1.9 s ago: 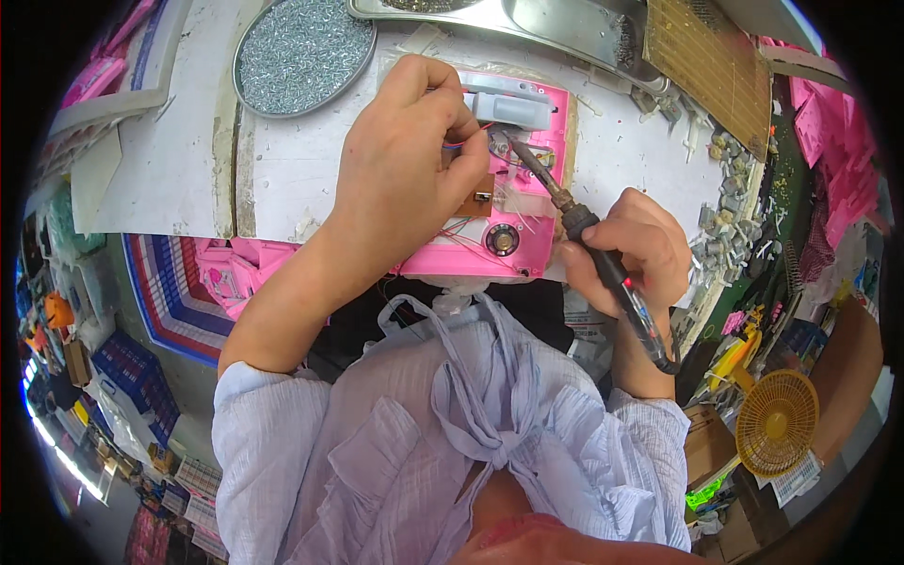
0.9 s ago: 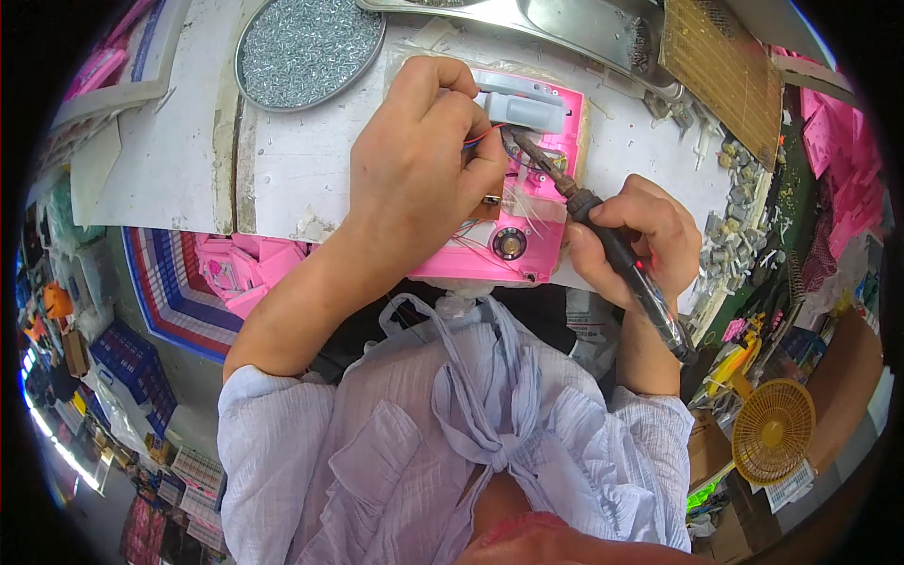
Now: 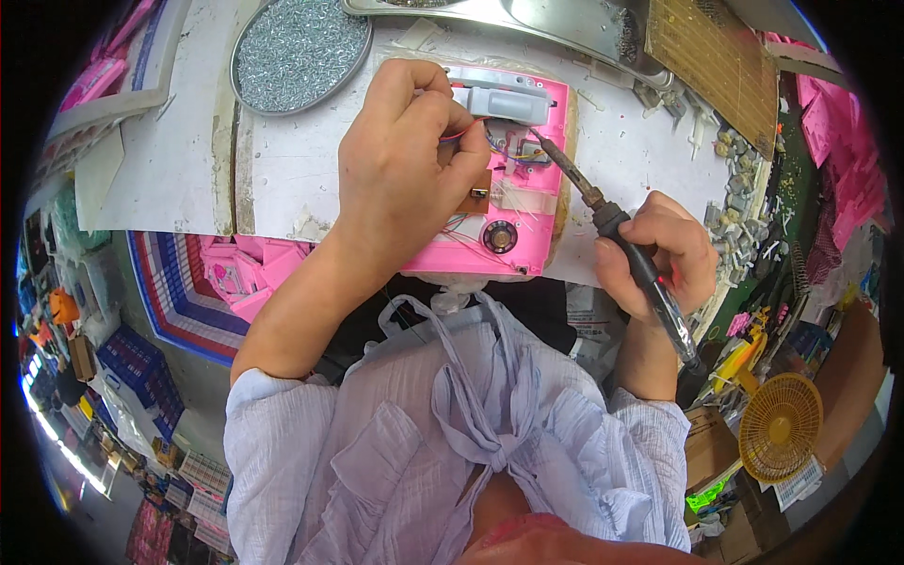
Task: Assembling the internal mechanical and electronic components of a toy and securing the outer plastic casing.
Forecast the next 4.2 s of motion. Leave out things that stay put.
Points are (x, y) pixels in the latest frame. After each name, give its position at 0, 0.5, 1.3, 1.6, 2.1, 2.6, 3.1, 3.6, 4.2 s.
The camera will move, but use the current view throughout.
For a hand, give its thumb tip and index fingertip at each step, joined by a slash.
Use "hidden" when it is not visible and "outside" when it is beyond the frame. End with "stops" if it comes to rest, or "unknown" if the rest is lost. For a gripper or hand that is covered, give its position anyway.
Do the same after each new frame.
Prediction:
black soldering iron: (623, 243) (656, 224) (663, 246) (635, 275) (612, 261) (624, 262) (646, 271) (644, 270) (620, 273)
left hand: (470, 132)/(463, 122) (510, 203)/(529, 194) (485, 218)/(493, 206) (481, 222)/(489, 207) (475, 221)/(493, 206) (475, 221)/(494, 206) (483, 227)/(497, 207) stops
right hand: (591, 236)/(632, 223) (621, 248)/(670, 215) (640, 270)/(673, 236) (627, 283)/(633, 258) (596, 270)/(601, 246) (605, 266)/(612, 244) (636, 277)/(644, 251) (634, 278)/(644, 253) (600, 275)/(607, 257)

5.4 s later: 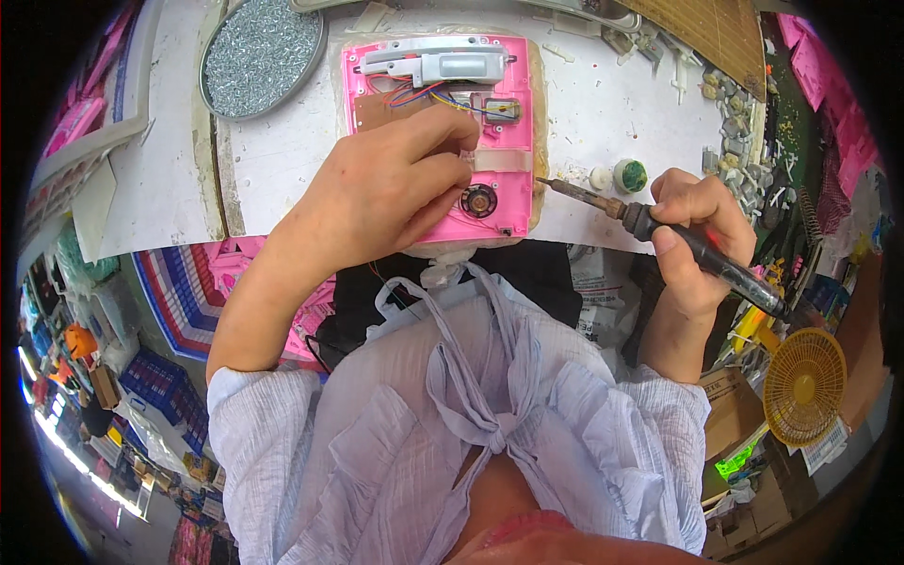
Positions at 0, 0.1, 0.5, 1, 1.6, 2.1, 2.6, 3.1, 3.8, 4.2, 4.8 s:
black soldering iron: (661, 233) (664, 235) (779, 316) (812, 270) hidden hidden hidden hidden hidden hidden hidden
pink plastic back cover: hidden hidden hidden hidden hidden hidden hidden hidden (834, 127) (732, 183) (659, 124)
left hand: (448, 190)/(462, 174) (440, 196)/(455, 178) (413, 187)/(434, 173) (416, 179)/(437, 165) (453, 149)/(473, 124) (463, 138)/(489, 107) (462, 129)/(479, 104) (474, 101)/(490, 79) (482, 65)/(508, 33) (485, 91)/(498, 73) (519, 108)/outside
right hand: (654, 234)/(660, 212) (662, 240)/(669, 218) (786, 317)/(785, 313) (816, 251)/(811, 251) (526, 120)/(542, 114) (520, 108)/(546, 118) (496, 168)/(510, 152) (790, 89)/(802, 85) (859, 165)/(859, 153) (784, 250)/(809, 217) (796, 167)/(798, 88)

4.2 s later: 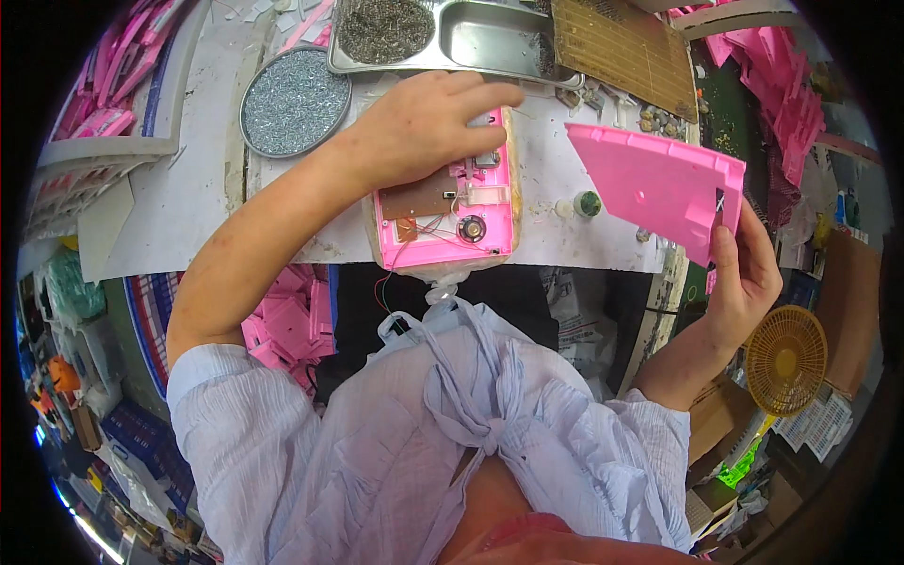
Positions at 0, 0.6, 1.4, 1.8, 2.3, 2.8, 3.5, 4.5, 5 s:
pink plastic back cover: (661, 186) (585, 145) (446, 177) (445, 184) (437, 181) (453, 193) stops
left hand: (473, 146)/(483, 132) (503, 149)/(524, 74) (418, 204)/(382, 129) (409, 223)/(373, 167) (286, 125)/(277, 121) (276, 105)/(268, 107) (375, 144)/(366, 138) (368, 180)/(350, 183) (489, 179)/(475, 171)
right hand: (717, 227)/(733, 195) (689, 150)/(685, 97) (497, 227)/(504, 163) (493, 229)/(488, 165) (477, 180)/(477, 153) (303, 81)/(309, 77) (328, 62)/(332, 51) (495, 101)/(490, 98) (482, 112)/(479, 102)

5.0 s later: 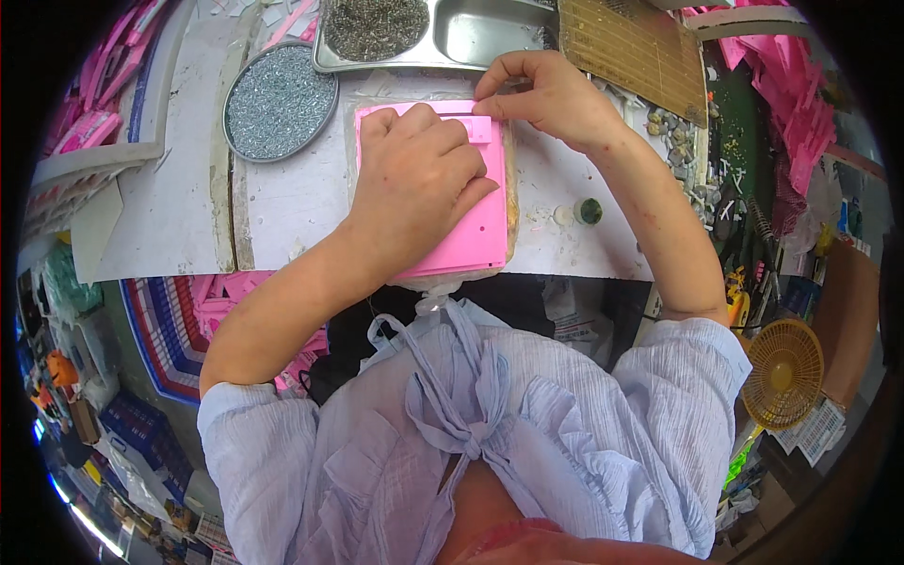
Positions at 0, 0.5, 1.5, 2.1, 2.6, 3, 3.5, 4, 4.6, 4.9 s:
left hand: (485, 186)/(469, 177) (487, 189)/(468, 179) (440, 233)/(419, 223) (430, 232)/(408, 227) (480, 242)/(472, 230) (483, 243)/(479, 227) (274, 131)/(256, 131) (279, 133)/(261, 127) (283, 118)/(276, 111) (276, 104)/(267, 107)
right hand: (480, 112)/(477, 101) (478, 115)/(481, 105) (490, 108)/(489, 97) (476, 157)/(490, 153) (525, 180)/(534, 171) (544, 196)/(554, 187) (466, 157)/(509, 124) (480, 172)/(516, 142) (667, 48)/(676, 39) unknown

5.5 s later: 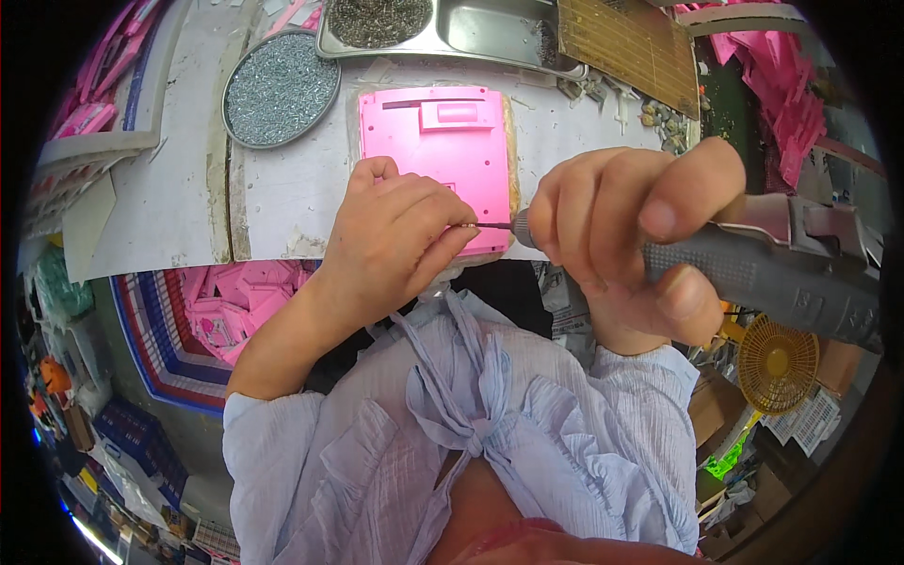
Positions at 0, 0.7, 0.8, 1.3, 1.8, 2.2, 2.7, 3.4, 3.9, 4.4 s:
gray electric screwdriver: (734, 266) (679, 294) (668, 308) (646, 303) (653, 218) (640, 47) (655, 78) outside outside outside
left hand: (464, 234)/(458, 222) (445, 221)/(449, 211) (447, 222)/(448, 213) (451, 223)/(450, 212) (445, 232)/(447, 220) (449, 233)/(451, 221) (440, 204)/(438, 188) (297, 102)/(286, 95) (295, 100)/(289, 100) (339, 139)/(325, 132)
right hand: (685, 316)/(667, 205) (588, 305)/(589, 253) (556, 312)/(569, 272) (511, 280)/(535, 256) (506, 191)/(527, 180) (518, 64)/(538, 59) (643, 167)/(576, 76) (395, 10)/outside (342, 53)/(365, 42) (341, 86)/(353, 58)

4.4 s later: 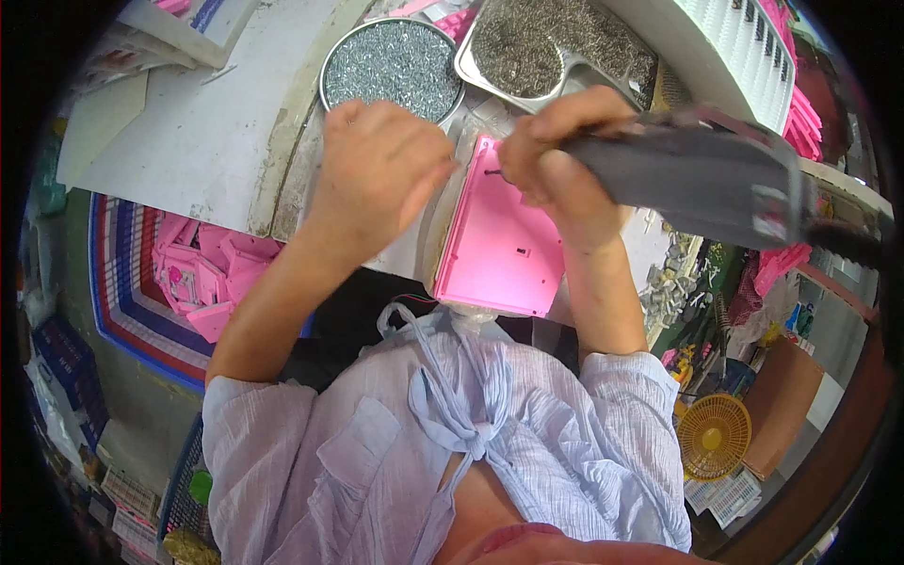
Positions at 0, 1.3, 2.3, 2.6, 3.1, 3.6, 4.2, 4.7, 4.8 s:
gray electric screwdriver: (678, 172) (721, 205) (663, 186) (730, 306) (699, 356) (642, 327) (627, 371) (609, 413) (599, 401)
left hand: (445, 165)/(440, 154) (466, 247)/(471, 226) (462, 228)/(456, 213) (473, 236)/(470, 225) (466, 259)/(471, 249) (394, 257)/(394, 246) (447, 285)/(426, 276) (443, 309)/(451, 263) (427, 307)/(437, 220)
right hand: (563, 174)/(563, 143) (685, 264)/(670, 211) (553, 202)/(557, 162) (689, 343)/(682, 269) (670, 389)/(658, 325) (528, 315)/(532, 265) (542, 374)/(537, 311) (521, 413)/(523, 358) (496, 393)/(506, 353)

